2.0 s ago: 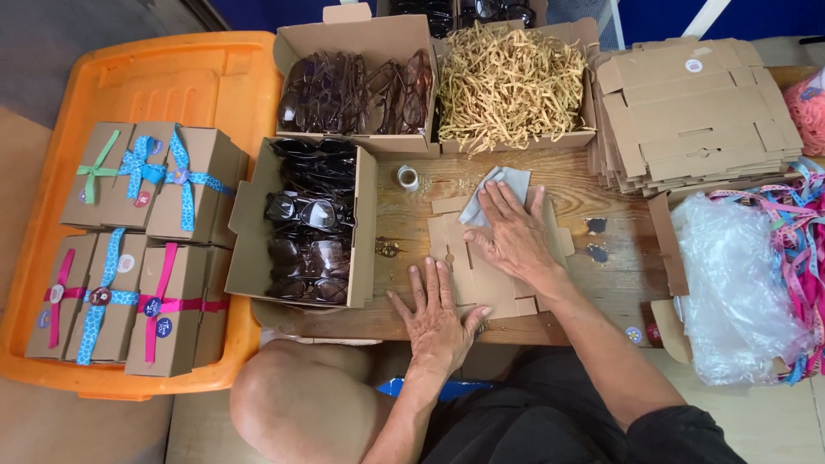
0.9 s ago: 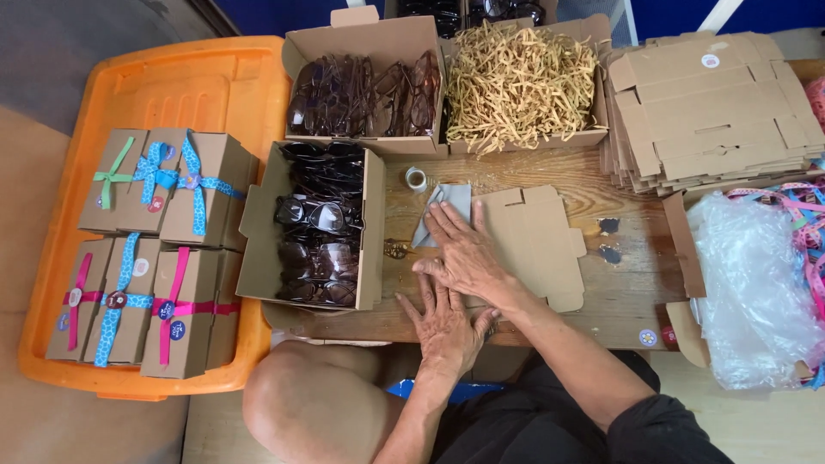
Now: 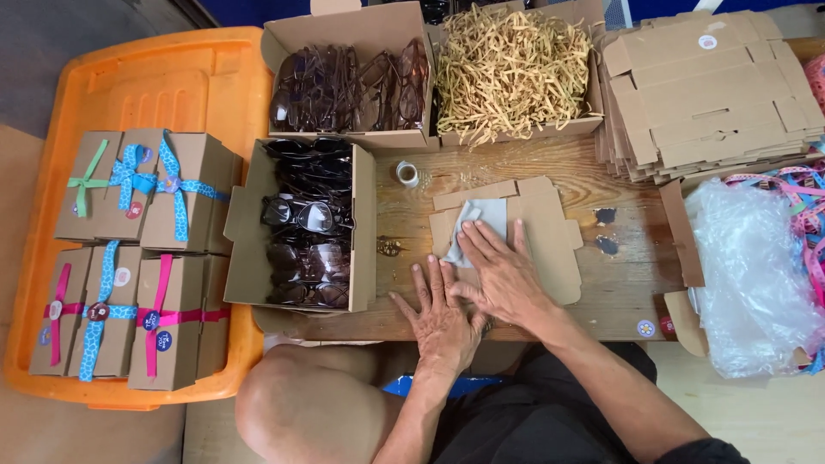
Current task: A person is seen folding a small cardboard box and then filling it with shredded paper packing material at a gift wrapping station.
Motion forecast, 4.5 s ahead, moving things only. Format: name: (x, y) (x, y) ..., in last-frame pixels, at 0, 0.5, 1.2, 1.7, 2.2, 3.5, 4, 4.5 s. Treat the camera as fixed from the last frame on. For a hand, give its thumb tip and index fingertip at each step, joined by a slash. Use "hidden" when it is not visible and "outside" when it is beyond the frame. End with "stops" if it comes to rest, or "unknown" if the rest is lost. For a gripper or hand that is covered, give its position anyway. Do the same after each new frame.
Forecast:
light grey cloth: (477, 232) (464, 204) (525, 249) (531, 229) (453, 238) (452, 203) (530, 190) (523, 195)
left hand: (489, 311)/(445, 265) (493, 307)/(445, 264) (495, 307)/(443, 264) (495, 306)/(444, 263) (478, 305)/(445, 262) (497, 307)/(444, 262) (495, 305)/(443, 259) (477, 299)/(439, 255)
right hand: (445, 294)/(460, 238) (427, 255)/(446, 204) (488, 311)/(506, 250) (489, 278)/(512, 231) (422, 310)/(431, 247) (413, 255)/(429, 198) (477, 225)/(511, 169) (488, 238)/(497, 186)

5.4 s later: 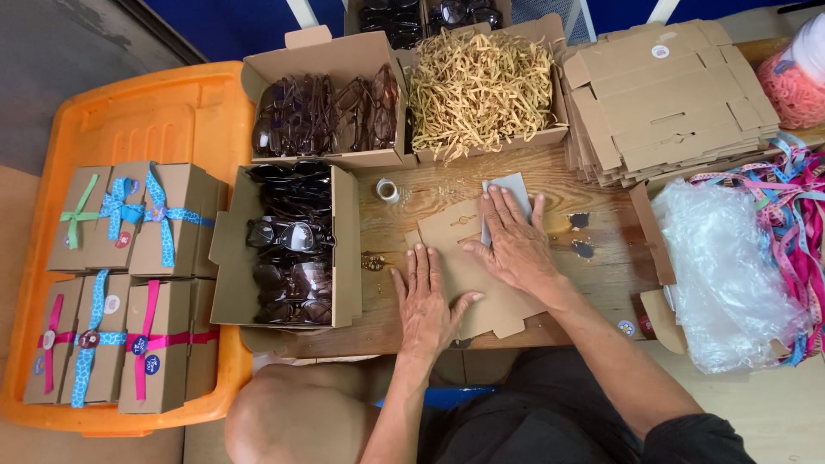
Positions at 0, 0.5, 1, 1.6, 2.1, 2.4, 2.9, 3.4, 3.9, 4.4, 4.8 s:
light grey cloth: (505, 208) (448, 224) (470, 228) (471, 229) (432, 231) (468, 214) (443, 227) (457, 250) (523, 231) (485, 227) (523, 239)
left hand: (481, 296)/(433, 251) (475, 299)/(430, 255) (472, 297)/(431, 257) (475, 307)/(436, 275) (475, 315)/(437, 277) (477, 313)/(434, 275) (469, 315)/(428, 284) (463, 321)/(427, 284) (469, 317)/(428, 284) stops
right hand: (461, 246)/(483, 197) (414, 268)/(427, 214) (432, 276)/(448, 226) (431, 281)/(448, 227) (400, 281)/(407, 229) (431, 255)/(448, 209) (407, 279)/(421, 225) (425, 307)/(434, 250) (477, 274)/(499, 222) (451, 275)/(461, 220) (480, 287)/(504, 230)

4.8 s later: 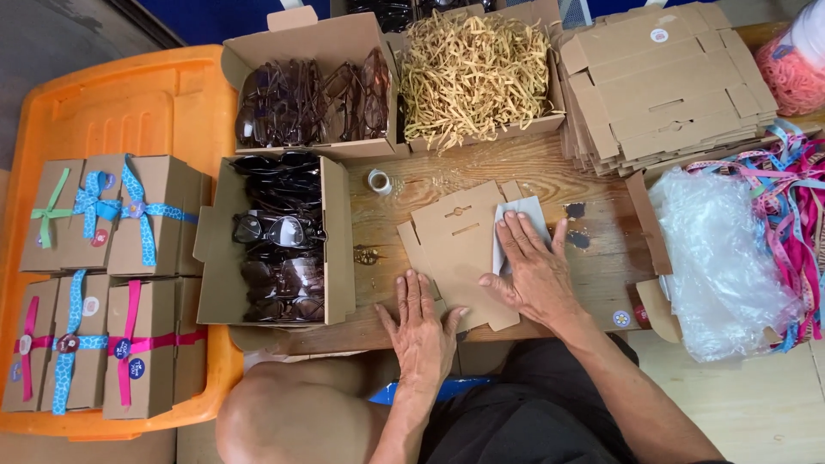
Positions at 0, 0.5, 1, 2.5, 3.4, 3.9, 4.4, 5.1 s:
light grey cloth: (521, 232) (433, 251) (456, 227) (513, 224) (467, 245) (513, 246) (504, 215) (557, 268)
left hand: (467, 309)/(422, 276) (456, 317)/(421, 278) (464, 311)/(424, 279) (466, 307)/(421, 276) (453, 311)/(423, 277) (465, 309)/(422, 276) (465, 311)/(426, 277) (465, 287)/(423, 267)
right hand: (478, 281)/(500, 222) (405, 318)/(407, 252) (419, 273)/(433, 223) (462, 267)/(494, 208) (433, 307)/(442, 239) (468, 298)/(495, 233) (466, 259)/(484, 212) (504, 319)/(532, 258)

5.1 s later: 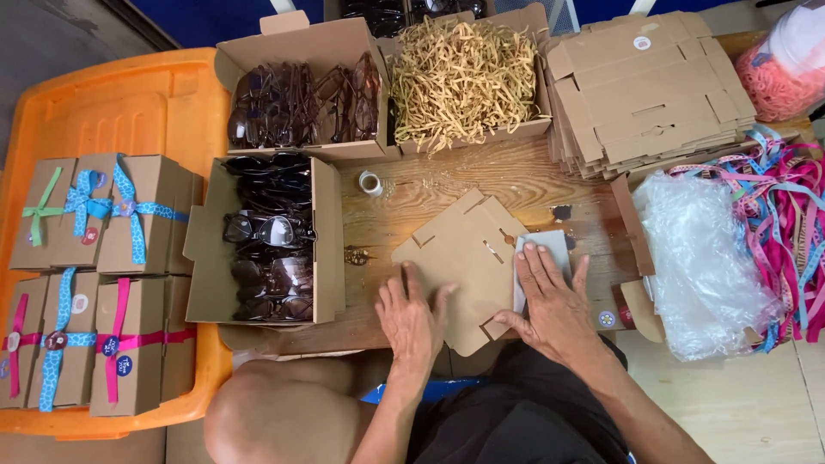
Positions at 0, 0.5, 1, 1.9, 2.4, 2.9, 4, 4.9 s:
light grey cloth: (541, 267) (476, 211) (460, 245) (485, 196) (486, 197) (520, 243) (448, 209) (438, 242)
left hand: (452, 286)/(411, 266) (455, 285)/(409, 250) (448, 290)/(408, 249) (456, 286)/(407, 250) (458, 287)/(407, 251) (457, 287)/(408, 250) (458, 287)/(409, 251) (454, 305)/(408, 252)
right hand: (490, 317)/(518, 257) (432, 259)/(453, 204) (428, 313)/(438, 248) (442, 233)/(464, 188) (447, 240)/(462, 191) (480, 299)/(495, 240) (411, 266)/(422, 209) (413, 310)/(416, 248)

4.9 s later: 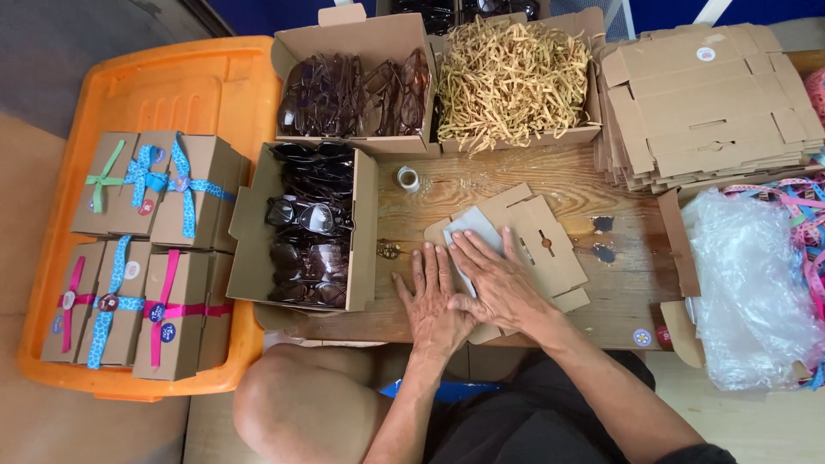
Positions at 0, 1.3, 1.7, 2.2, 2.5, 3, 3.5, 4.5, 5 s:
light grey cloth: (473, 244) (510, 244) (503, 254) (629, 254) stops
small foldable cardboard box: (507, 263) (505, 261) (509, 262) (513, 267) (502, 261) (490, 237) (482, 231) stops
left hand: (483, 308)/(441, 251) (498, 308)/(440, 249) (491, 301)/(443, 249) (501, 300)/(450, 245) (474, 267)/(433, 228) (455, 245)/(407, 229) (450, 250)/(424, 227) (461, 271)/(458, 257) (466, 276)/(459, 247)
right hand: (443, 308)/(449, 247) (471, 289)/(485, 233) (477, 300)/(475, 255) (520, 256)/(542, 218) (522, 233)/(526, 207) (545, 235)/(554, 220) (537, 237)/(540, 231) (545, 256)/(536, 254) (535, 250)/(534, 248)

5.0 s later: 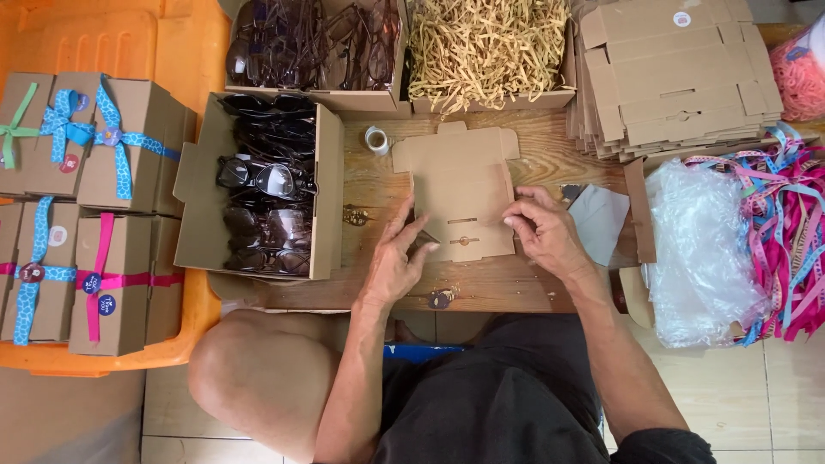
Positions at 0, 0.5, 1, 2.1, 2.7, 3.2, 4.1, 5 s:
small foldable cardboard box: (459, 195) (457, 194) (458, 195) (457, 186) (458, 176) (455, 174) (464, 179) (470, 192)
left hand: (438, 246)/(431, 216) (428, 226)/(430, 221) (428, 226)/(430, 224) (431, 227)/(429, 221) (443, 237)/(430, 211) (425, 216)/(424, 201) (446, 237)/(446, 227) (449, 241)/(450, 227)
right hand: (508, 220)/(506, 217) (508, 215)/(506, 214) (508, 217)/(505, 217) (508, 237)/(508, 224) (505, 212)/(503, 203) (499, 201)/(499, 198) (483, 231)/(467, 220) (480, 232)/(468, 223)

